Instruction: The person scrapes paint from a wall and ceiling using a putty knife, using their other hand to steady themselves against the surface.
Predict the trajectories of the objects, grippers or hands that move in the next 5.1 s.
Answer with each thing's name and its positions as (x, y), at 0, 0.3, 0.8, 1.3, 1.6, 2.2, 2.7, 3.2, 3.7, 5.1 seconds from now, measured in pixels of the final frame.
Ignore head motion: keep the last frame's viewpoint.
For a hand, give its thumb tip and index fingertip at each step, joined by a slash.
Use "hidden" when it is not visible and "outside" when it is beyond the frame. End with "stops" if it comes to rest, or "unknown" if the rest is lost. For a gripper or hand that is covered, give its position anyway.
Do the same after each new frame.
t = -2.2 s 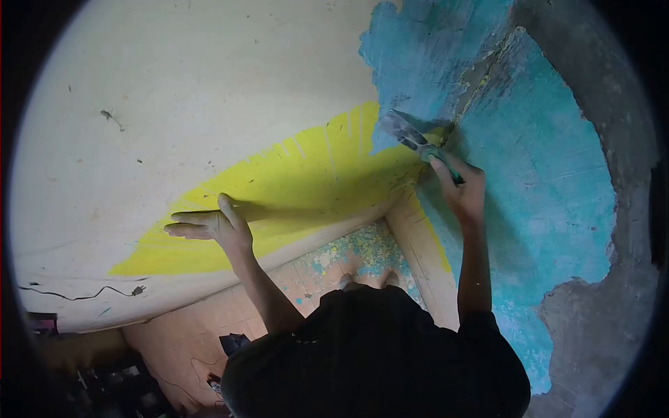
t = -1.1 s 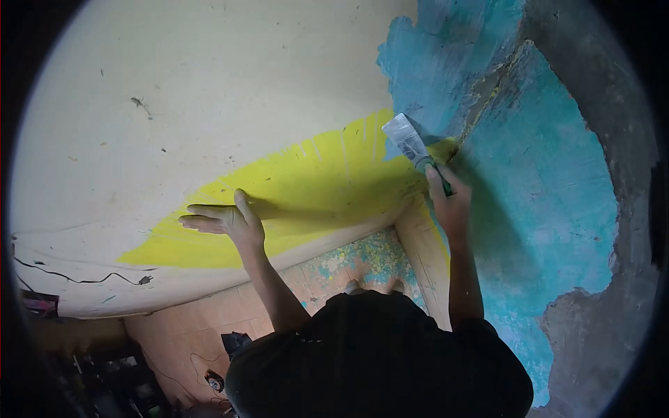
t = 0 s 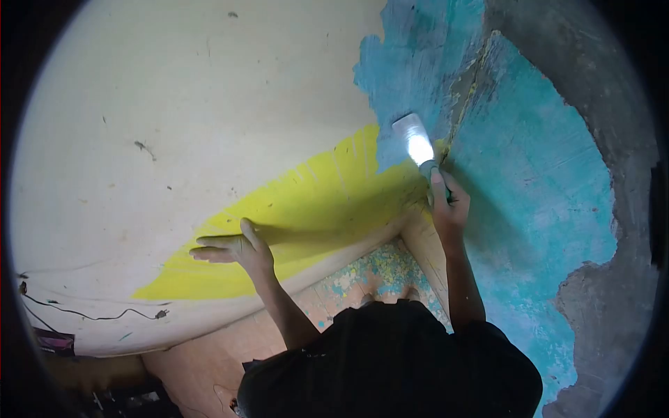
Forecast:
green-handled putty knife: (423, 157) (406, 92) (427, 94) (420, 74) (434, 88) (434, 87) (426, 68) (421, 9) (426, 63) (446, 24)
right hand: (436, 172)/(428, 173) (424, 116)/(416, 133) (441, 118)/(436, 135) (442, 101)/(436, 119) (451, 108)/(444, 127) (447, 102)/(442, 121) (444, 88)/(433, 113) (444, 35)/(423, 65) (445, 74)/(427, 99) (458, 70)/(456, 30)

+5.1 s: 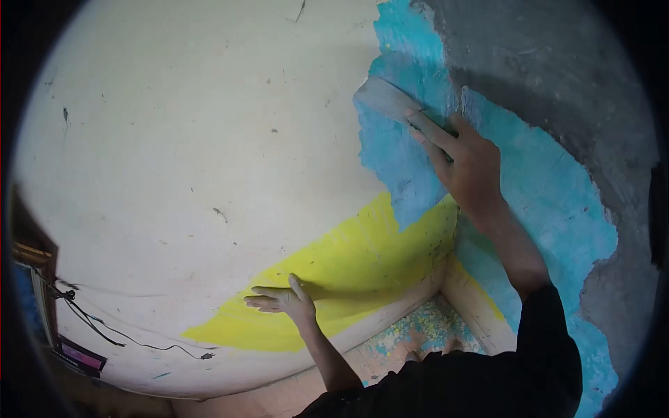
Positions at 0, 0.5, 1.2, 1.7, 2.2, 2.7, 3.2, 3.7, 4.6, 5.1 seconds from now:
green-handled putty knife: (406, 111) (414, 118) (424, 108) (406, 53) (427, 88) (419, 48) (420, 30) (426, 41) (420, 26) (427, 82)
right hand: (423, 141)/(411, 114) (426, 142)/(420, 119) (435, 130)/(431, 107) (418, 84)/(412, 56) (437, 107)/(434, 84) (429, 71)/(426, 53) (438, 52)/(433, 35) (434, 59)/(433, 43) (428, 43)/(425, 30) (435, 106)/(432, 84)

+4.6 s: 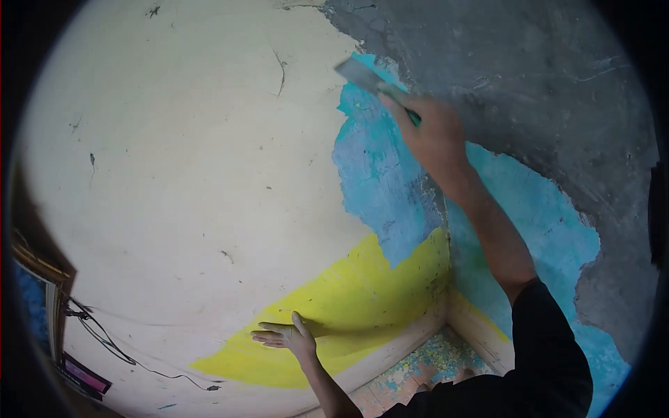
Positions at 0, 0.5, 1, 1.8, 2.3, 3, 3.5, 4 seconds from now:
green-handled putty knife: (378, 87) (391, 135) (387, 147) (399, 189) (382, 163) (372, 163) (387, 178) (377, 155)
right hand: (386, 101)/(383, 89) (399, 155)/(395, 136) (400, 169)/(396, 150) (409, 207)/(404, 188) (395, 182)/(393, 166) (385, 184)/(384, 168) (399, 196)/(395, 178) (389, 173)/(385, 153)

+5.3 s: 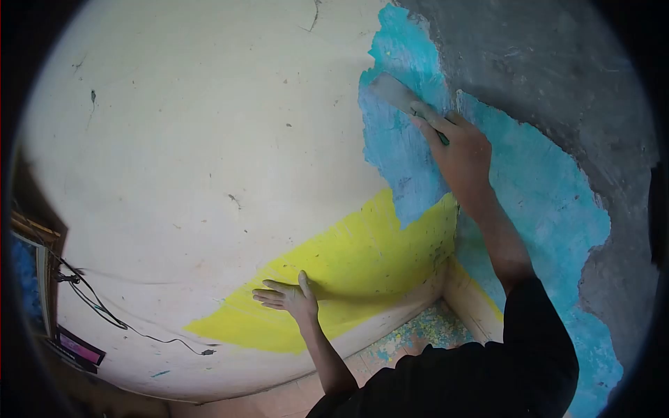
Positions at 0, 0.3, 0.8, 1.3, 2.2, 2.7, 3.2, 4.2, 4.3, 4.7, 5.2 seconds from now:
green-handled putty knife: (411, 104) (411, 104) (407, 86) (409, 91) (397, 44) (412, 60) (419, 54) (417, 43) (413, 46) (401, 133) (405, 146)
right hand: (417, 125)/(419, 107) (418, 124)/(419, 106) (418, 104)/(416, 85) (419, 108)/(417, 92) (407, 59)/(409, 46) (417, 73)/(421, 66) (425, 68)/(429, 64) (425, 59)/(425, 47) (421, 68)/(420, 49) (413, 152)/(409, 131) (422, 166)/(417, 145)

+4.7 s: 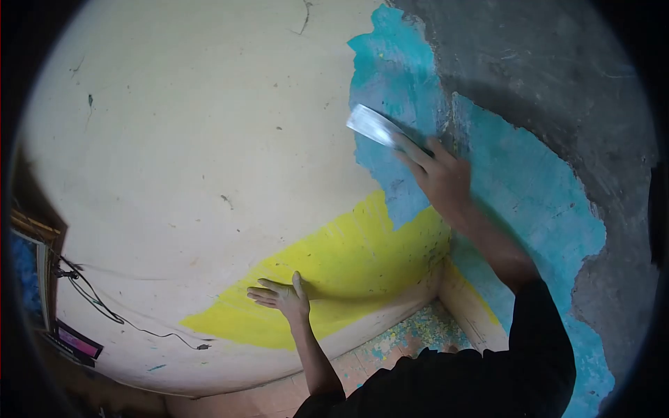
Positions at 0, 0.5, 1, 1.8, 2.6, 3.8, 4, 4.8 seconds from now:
green-handled putty knife: (392, 136) (396, 149) (397, 142) (396, 127) (402, 121) (397, 96) (356, 92) (406, 95)
right hand: (404, 155)/(400, 134) (414, 169)/(408, 149) (410, 164)/(404, 143) (412, 148)/(403, 125) (410, 141)/(401, 120) (410, 117)/(403, 96) (375, 112)/(365, 90) (423, 112)/(418, 91)

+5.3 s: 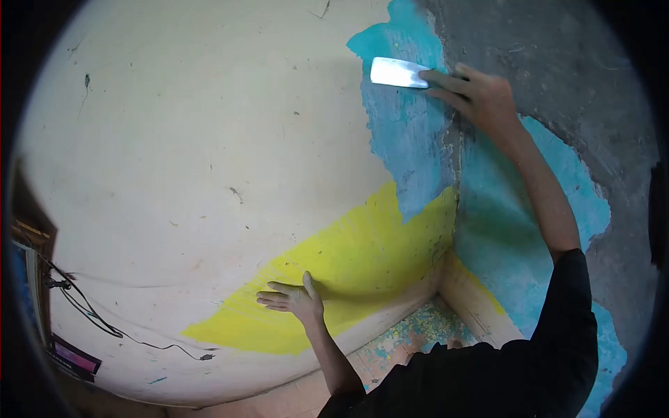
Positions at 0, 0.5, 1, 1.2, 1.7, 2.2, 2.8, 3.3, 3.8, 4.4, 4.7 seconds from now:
green-handled putty knife: (420, 77) (382, 82) (387, 72) (425, 72) (428, 79) (428, 69) (429, 76) (422, 77) (411, 67) (393, 55) (423, 51)
right hand: (437, 95)/(426, 73) (404, 100)/(388, 79) (409, 88)/(389, 68) (443, 88)/(428, 67) (444, 93)/(431, 72) (443, 85)/(431, 64) (441, 93)/(444, 68) (432, 94)/(443, 85) (422, 87)/(432, 81) (409, 71)/(412, 47) (438, 59)/(440, 38)

